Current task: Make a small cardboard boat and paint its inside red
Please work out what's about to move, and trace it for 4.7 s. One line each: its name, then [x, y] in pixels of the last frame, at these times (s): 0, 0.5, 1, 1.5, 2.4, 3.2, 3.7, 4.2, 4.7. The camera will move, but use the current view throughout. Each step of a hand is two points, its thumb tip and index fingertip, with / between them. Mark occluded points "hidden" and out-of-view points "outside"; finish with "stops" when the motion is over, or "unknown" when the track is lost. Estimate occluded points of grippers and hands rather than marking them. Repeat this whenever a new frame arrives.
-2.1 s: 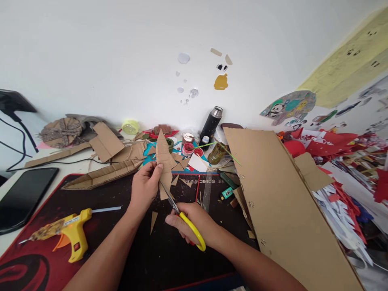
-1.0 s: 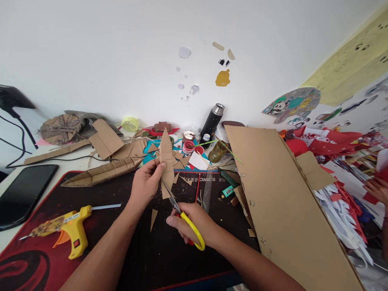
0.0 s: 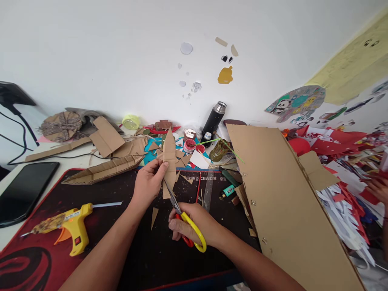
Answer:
right hand: [162, 228]/[171, 224] [166, 214]/[177, 224] [168, 215]/[181, 223] [164, 222]/[172, 225] [163, 229]/[172, 224] [173, 213]/[184, 222] [168, 223]/[176, 225] [166, 226]/[173, 224] [168, 218]/[178, 224]

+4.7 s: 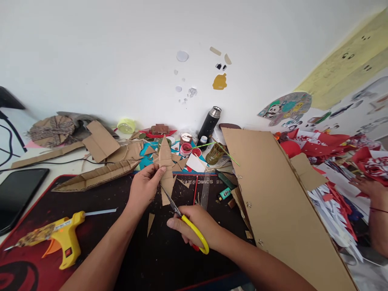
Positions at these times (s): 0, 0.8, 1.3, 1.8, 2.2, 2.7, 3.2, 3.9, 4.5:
scissors with red and yellow handles: [182, 217] [181, 216] [181, 217] [179, 214] [180, 214] [179, 219] [177, 219] [183, 199] [181, 204]
pointed flat cardboard strip: [166, 169] [166, 168] [166, 170] [168, 172] [170, 173] [170, 172] [151, 160] [149, 157] [160, 162]
left hand: [168, 168]/[163, 176] [166, 168]/[161, 175] [168, 169]/[161, 177] [170, 171]/[164, 179] [170, 172]/[165, 179] [171, 171]/[165, 179] [152, 160]/[150, 167] [151, 160]/[149, 168] [162, 163]/[159, 171]
right hand: [165, 223]/[175, 230] [171, 219]/[183, 226] [164, 233]/[171, 231] [164, 221]/[173, 226] [165, 220]/[178, 227] [167, 223]/[179, 230] [162, 234]/[174, 227] [170, 212]/[183, 193] [172, 219]/[177, 191]

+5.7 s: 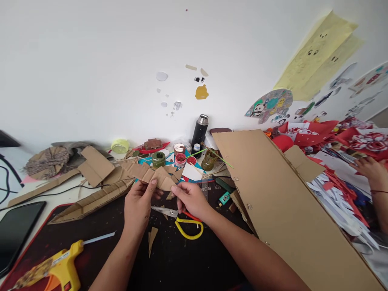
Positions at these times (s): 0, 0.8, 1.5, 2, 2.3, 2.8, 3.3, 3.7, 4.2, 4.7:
pointed flat cardboard strip: [154, 176] [161, 182] [170, 185] [175, 188] [178, 194] [179, 195] [175, 200] [174, 199] [175, 197] [175, 195]
cardboard boat hull: [93, 202] [93, 202] [93, 202] [93, 202] [93, 202] [93, 202] [93, 202] [93, 202] [93, 202] [103, 195]
left hand: [157, 180]/[155, 185] [165, 183]/[162, 185] [175, 187]/[171, 184] [173, 196]/[170, 188] [180, 203]/[179, 199] [183, 203]/[182, 201] [181, 196]/[181, 198] [178, 194]/[179, 195] [172, 185]/[171, 186] [112, 181]/[107, 176]
right hand: [170, 185]/[173, 196] [178, 183]/[182, 192] [185, 178]/[188, 191] [186, 177]/[187, 183] [184, 180]/[184, 185] [185, 178]/[186, 184] [181, 183]/[181, 190] [178, 186]/[180, 193] [179, 185]/[180, 191] [180, 183]/[182, 190]

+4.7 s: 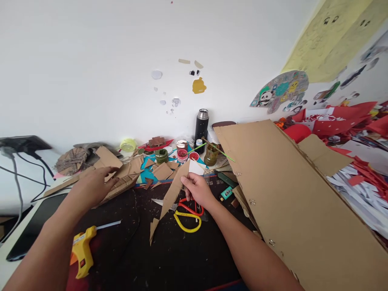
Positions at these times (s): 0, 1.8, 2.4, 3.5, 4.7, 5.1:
cardboard boat hull: [112, 188] [163, 183] [172, 188] [174, 191] [178, 187] [178, 185]
left hand: [118, 175]/[115, 171] [170, 177]/[170, 170] [175, 178]/[175, 173] [182, 190]/[178, 175] [180, 199]/[178, 180] [181, 197]/[181, 183]
right hand: [178, 177]/[182, 184] [176, 179]/[180, 186] [178, 177]/[182, 183] [178, 180]/[186, 187] [182, 171]/[187, 178] [182, 173]/[186, 177]

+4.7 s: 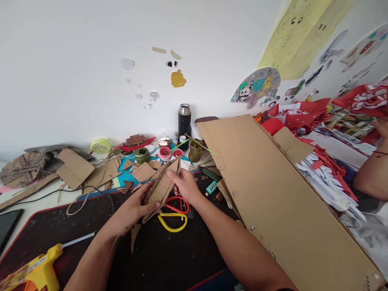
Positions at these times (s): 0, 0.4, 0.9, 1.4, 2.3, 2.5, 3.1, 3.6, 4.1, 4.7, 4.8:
pointed flat cardboard strip: [162, 188] [162, 186] [163, 186] [163, 186] [165, 177] [164, 178] [156, 174] [149, 179] [146, 181] stops
cardboard boat hull: [160, 188] [160, 185] [161, 185] [161, 185] [163, 176] [161, 177] [154, 173] [147, 179] [143, 181] stops
left hand: [163, 201]/[161, 180] [164, 198]/[165, 183] [162, 195]/[162, 184] [163, 195]/[162, 184] [158, 190]/[154, 184] [157, 187]/[153, 184] [147, 179]/[144, 186] [147, 179]/[142, 182] [148, 179]/[143, 177] [145, 178]/[137, 174] [144, 178]/[138, 173]
right hand: [165, 171]/[171, 177] [164, 172]/[170, 176] [165, 172]/[170, 179] [165, 172]/[169, 177] [166, 170]/[169, 178] [165, 171]/[168, 180] [170, 166]/[172, 179] [167, 170]/[168, 179] [163, 173]/[167, 183] stops

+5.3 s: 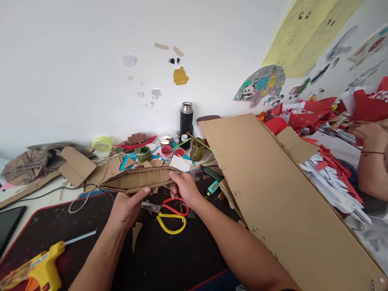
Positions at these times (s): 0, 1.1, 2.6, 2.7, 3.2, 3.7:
pointed flat cardboard strip: [143, 178] [144, 178] [150, 175] stops
cardboard boat hull: [142, 179] [143, 181] [150, 175] stops
left hand: [153, 185]/[149, 171] [151, 184]/[145, 168] [120, 176]/[133, 167] [121, 176]/[132, 166] [124, 176]/[127, 170] [133, 176]/[131, 173]
right hand: [167, 170]/[174, 188] [169, 171]/[172, 176] [170, 168]/[172, 172] [171, 167]/[173, 173] [170, 169]/[171, 172] [169, 169]/[171, 176]

